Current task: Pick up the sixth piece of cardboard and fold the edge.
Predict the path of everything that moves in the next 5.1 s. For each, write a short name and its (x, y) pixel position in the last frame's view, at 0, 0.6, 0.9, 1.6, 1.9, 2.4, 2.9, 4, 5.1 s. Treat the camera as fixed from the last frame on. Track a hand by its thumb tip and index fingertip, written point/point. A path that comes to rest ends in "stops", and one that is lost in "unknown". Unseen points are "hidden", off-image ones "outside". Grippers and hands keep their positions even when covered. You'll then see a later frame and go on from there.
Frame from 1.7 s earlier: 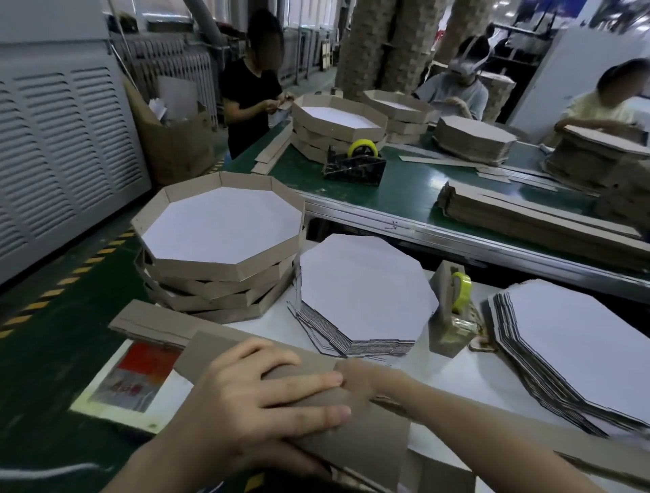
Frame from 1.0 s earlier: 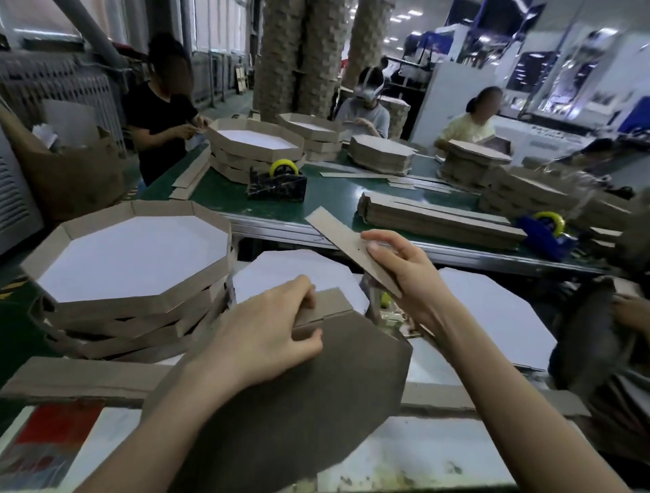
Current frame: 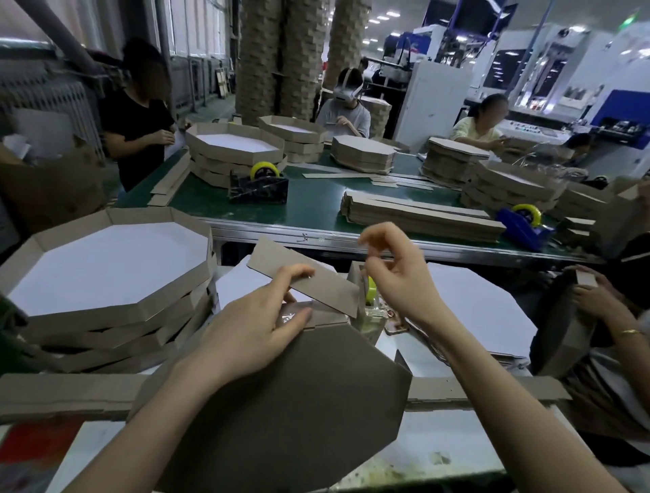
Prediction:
octagonal cardboard tray with folded rim: (279, 407) (271, 399) (276, 400) (268, 395) (268, 380) (281, 382) (284, 382) (279, 388) (277, 389)
left hand: (310, 308)/(311, 269) (295, 298)/(295, 262) (297, 302)/(296, 268) (297, 351)/(291, 271) (279, 346)/(260, 289) (268, 356)/(245, 297) (299, 351)/(284, 284) (296, 344)/(279, 289) (287, 343)/(277, 288)
right hand: (373, 256)/(357, 250) (331, 248)/(348, 272) (331, 268)/(280, 280) (358, 239)/(349, 237) (354, 248)/(344, 258) (330, 279)/(331, 288) (309, 302)/(312, 309) (298, 304)/(304, 311) (296, 300)/(297, 302)

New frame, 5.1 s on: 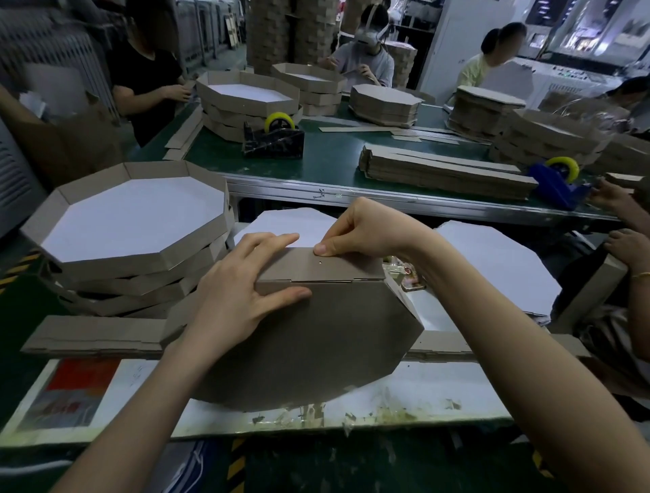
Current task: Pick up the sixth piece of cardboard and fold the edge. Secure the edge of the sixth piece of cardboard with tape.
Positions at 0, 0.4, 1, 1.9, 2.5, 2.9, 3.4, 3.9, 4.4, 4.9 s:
octagonal cardboard tray with folded rim: (297, 330) (295, 328) (295, 328) (297, 326) (293, 326) (290, 325) (294, 319) (315, 289) (317, 284) (311, 287)
left hand: (306, 287)/(296, 234) (302, 286)/(291, 232) (304, 282)/(313, 251) (313, 289)/(302, 217) (312, 287)/(290, 209) (301, 283)/(301, 226) (306, 272)/(317, 256) (315, 248)/(328, 235) (316, 243)/(326, 230) (307, 245)/(317, 229)
right hand: (315, 247)/(316, 249) (311, 244)/(311, 245) (309, 245)/(311, 249) (317, 243)/(319, 248) (311, 247)/(313, 252) (304, 249)/(310, 255) (404, 188)/(389, 177) (396, 265)/(397, 275) (388, 251)/(392, 253) (408, 278)/(408, 285)

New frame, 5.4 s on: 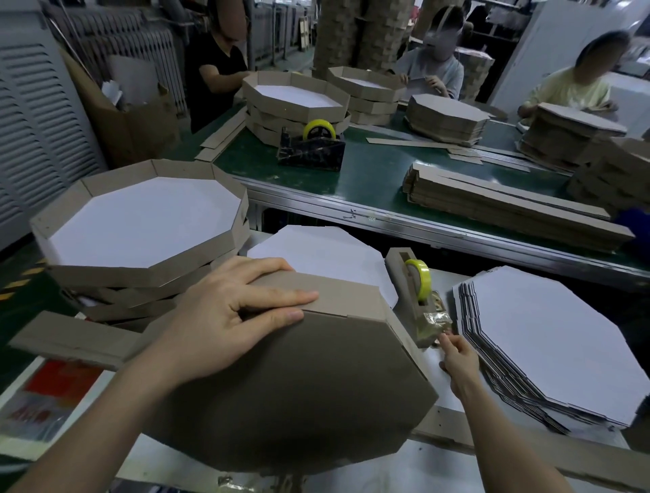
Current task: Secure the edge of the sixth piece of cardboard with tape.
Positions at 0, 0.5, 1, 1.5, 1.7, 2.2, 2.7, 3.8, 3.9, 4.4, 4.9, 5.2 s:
octagonal cardboard tray with folded rim: (286, 374) (284, 374) (278, 386) (240, 439) (222, 446) (224, 451) (223, 464) (243, 430) (249, 426) (280, 392) (286, 383) (282, 387)
piece of clear tape: (442, 325) (443, 322) (414, 311) (308, 284) (279, 338) (296, 370) (287, 390) hidden hidden hidden hidden hidden
left hand: (297, 312)/(317, 289) (290, 311)/(310, 289) (291, 316)/(314, 296) (271, 348)/(299, 333) (266, 361)/(268, 328) (268, 367)/(293, 346) (259, 379)/(314, 357) (312, 376)/(317, 322) (308, 372)/(310, 313) (309, 341)/(310, 289) (312, 332)/(314, 286) (310, 334)/(311, 287)
right hand: (440, 336)/(440, 346) (445, 335)/(444, 343) (413, 312)/(411, 316) (341, 280)/(325, 275) (322, 349)/(298, 341) (322, 407)/(285, 400) (316, 421)/(275, 427) (460, 322)/(442, 328) (472, 279)/(446, 291) (437, 310)/(440, 319) (431, 311)/(436, 319) (432, 321)/(427, 327)

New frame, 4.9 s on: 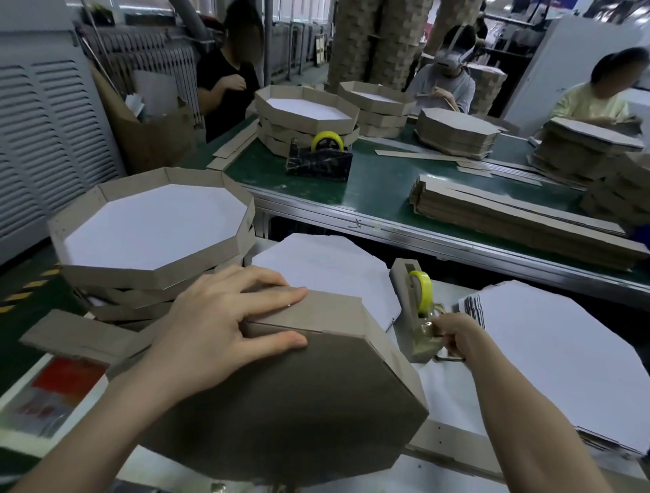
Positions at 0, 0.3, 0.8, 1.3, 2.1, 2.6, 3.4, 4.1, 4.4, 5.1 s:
octagonal cardboard tray with folded rim: (274, 386) (270, 390) (269, 396) (270, 393) (251, 405) (214, 430) (211, 443) (215, 438) (217, 436) (210, 436)
piece of clear tape: hidden hidden (432, 332) (437, 345) (395, 325) (370, 324) (303, 344) (374, 321) (345, 348) (351, 348)
left hand: (302, 336)/(308, 291) (299, 338)/(305, 292) (302, 339)/(309, 294) (303, 335)/(312, 292) (303, 358)/(325, 291) (301, 383)/(316, 317) (282, 345)/(292, 346) (300, 394)/(308, 339) (307, 394)/(309, 334) (298, 380)/(319, 300)
right hand: (434, 323)/(439, 332) (434, 334)/(429, 340) (435, 328)/(432, 340) (435, 351)/(436, 358) (396, 317)/(404, 284) (374, 312)/(382, 333) (311, 336)/(313, 344) (377, 310)/(394, 332) (330, 330)/(347, 346) (346, 335)/(357, 356)

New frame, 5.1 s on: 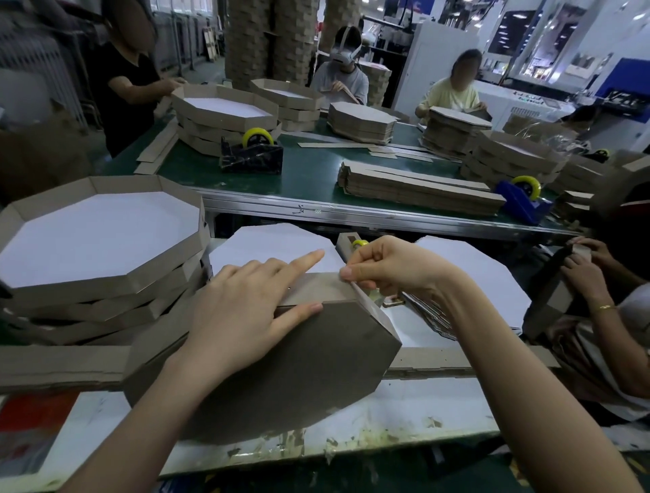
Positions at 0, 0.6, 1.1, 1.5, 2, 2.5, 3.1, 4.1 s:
octagonal cardboard tray with folded rim: (264, 356) (265, 357) (267, 356) (272, 349) (292, 332) (295, 326) stops
piece of clear tape: hidden hidden hidden hidden hidden hidden (383, 285) (386, 310)
left hand: (320, 298)/(318, 248) (317, 296)/(325, 274) (319, 297)/(326, 281) (310, 290)/(321, 269) (316, 277)/(325, 260) (311, 270)/(319, 254) (317, 270)/(325, 257) (318, 275)/(324, 260)
right hand: (336, 273)/(348, 284) (332, 276)/(369, 292) (343, 281)/(349, 299) (388, 263)/(378, 255) (390, 278)/(390, 284) (374, 274)/(378, 278) (380, 274)/(379, 280) (391, 307)/(390, 315)

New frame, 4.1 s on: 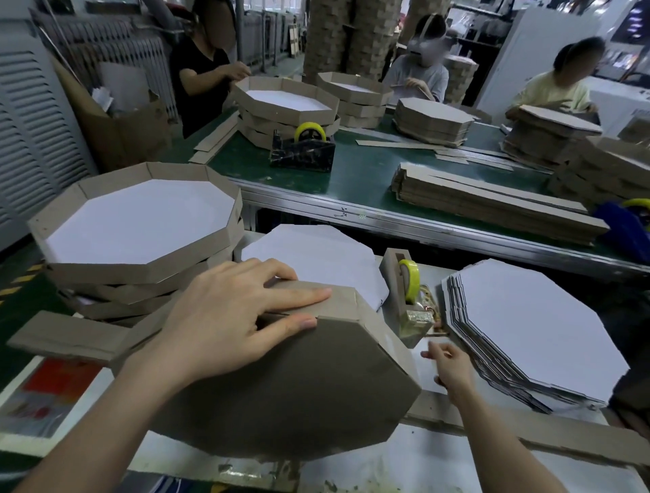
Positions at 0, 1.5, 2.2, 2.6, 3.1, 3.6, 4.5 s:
octagonal cardboard tray with folded rim: (272, 371) (237, 401) (252, 396) (245, 399) (239, 403) (244, 399) (245, 396)
piece of clear tape: (422, 344) (306, 292) (335, 277) (360, 303) (359, 329) (359, 340) (351, 340)
left hand: (315, 311)/(332, 288) (292, 281)/(282, 295) (320, 282)/(320, 263) (312, 357)/(342, 290) (310, 352)/(352, 296) (305, 352)/(338, 326) (304, 361)/(336, 334)
right hand: (429, 342)/(426, 351) (311, 289)/(323, 298) (354, 272)/(356, 285) (368, 286)/(381, 317) (355, 326)/(369, 355) (359, 335)/(375, 364) (342, 347)/(368, 347)

